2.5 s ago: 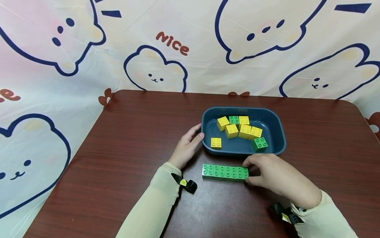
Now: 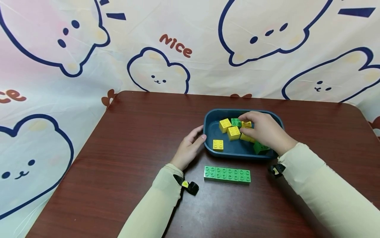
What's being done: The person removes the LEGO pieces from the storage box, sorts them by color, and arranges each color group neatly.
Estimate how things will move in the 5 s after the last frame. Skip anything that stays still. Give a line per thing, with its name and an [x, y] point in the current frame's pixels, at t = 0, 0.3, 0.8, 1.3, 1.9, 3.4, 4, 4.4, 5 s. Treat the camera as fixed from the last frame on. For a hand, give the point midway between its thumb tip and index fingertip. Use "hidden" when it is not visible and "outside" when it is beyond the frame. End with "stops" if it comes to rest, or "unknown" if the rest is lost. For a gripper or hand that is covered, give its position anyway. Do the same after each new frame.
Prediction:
green square LEGO brick: [236, 122] [236, 122] [236, 122] [236, 123] [236, 123] [239, 131] [243, 143] [249, 153] [257, 164]
right hand: [235, 125] [235, 122] [234, 122] [234, 123] [232, 124] [237, 131] [242, 143] [247, 152] [254, 165]

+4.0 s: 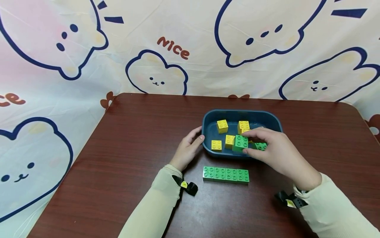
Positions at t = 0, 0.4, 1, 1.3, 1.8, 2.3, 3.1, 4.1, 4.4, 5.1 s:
green square LEGO brick: [240, 143] [246, 153] [254, 164] [257, 168] [258, 171] [257, 174] [255, 176] stops
right hand: [239, 143] [244, 152] [252, 164] [254, 168] [256, 171] [255, 173] [251, 177] [251, 177] [253, 174] [259, 164]

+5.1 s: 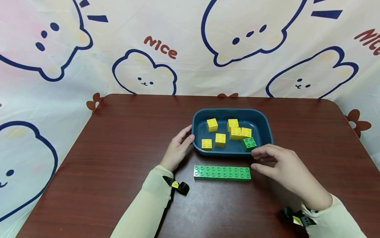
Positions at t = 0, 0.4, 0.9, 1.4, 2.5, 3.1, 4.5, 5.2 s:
green square LEGO brick: [249, 144] [249, 144] [249, 145] [248, 144] [243, 144] [240, 145] [237, 143] [240, 140]
right hand: [247, 161] [250, 148] [247, 143] [246, 142] [242, 143] [239, 144] [234, 143] [238, 140]

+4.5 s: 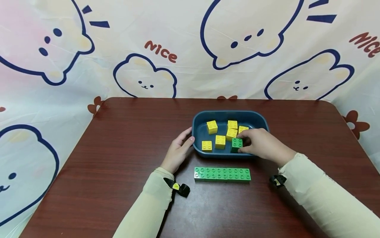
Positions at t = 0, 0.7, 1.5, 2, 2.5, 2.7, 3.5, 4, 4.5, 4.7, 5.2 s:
green square LEGO brick: [237, 145] [240, 142] [243, 147] [252, 157] [260, 163] [261, 166] [257, 173] stops
right hand: [233, 145] [237, 141] [239, 146] [249, 157] [256, 164] [257, 167] [253, 175] [252, 177] [251, 177] [250, 175] [251, 167]

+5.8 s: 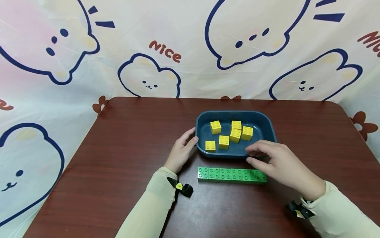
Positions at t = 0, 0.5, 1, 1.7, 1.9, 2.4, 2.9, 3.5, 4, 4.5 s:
yellow square LEGO brick: [210, 146] [210, 146] [210, 146] [210, 146] [210, 146] [210, 146] [210, 146] [213, 145] [216, 144] [218, 148]
right hand: [242, 157] [226, 150] [219, 148] [213, 147] [211, 147] [210, 147] [208, 147] [211, 146] [215, 144] [217, 149]

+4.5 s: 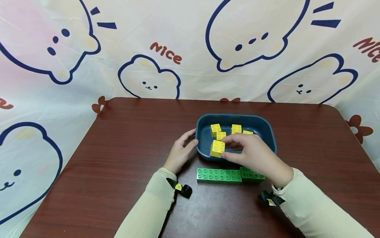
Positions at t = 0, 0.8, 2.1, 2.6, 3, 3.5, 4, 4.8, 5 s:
yellow square LEGO brick: [217, 149] [207, 178] [202, 192] [200, 195] [200, 196] [200, 194] stops
right hand: [217, 149] [205, 179] [200, 194] [199, 196] [199, 197] [199, 195] stops

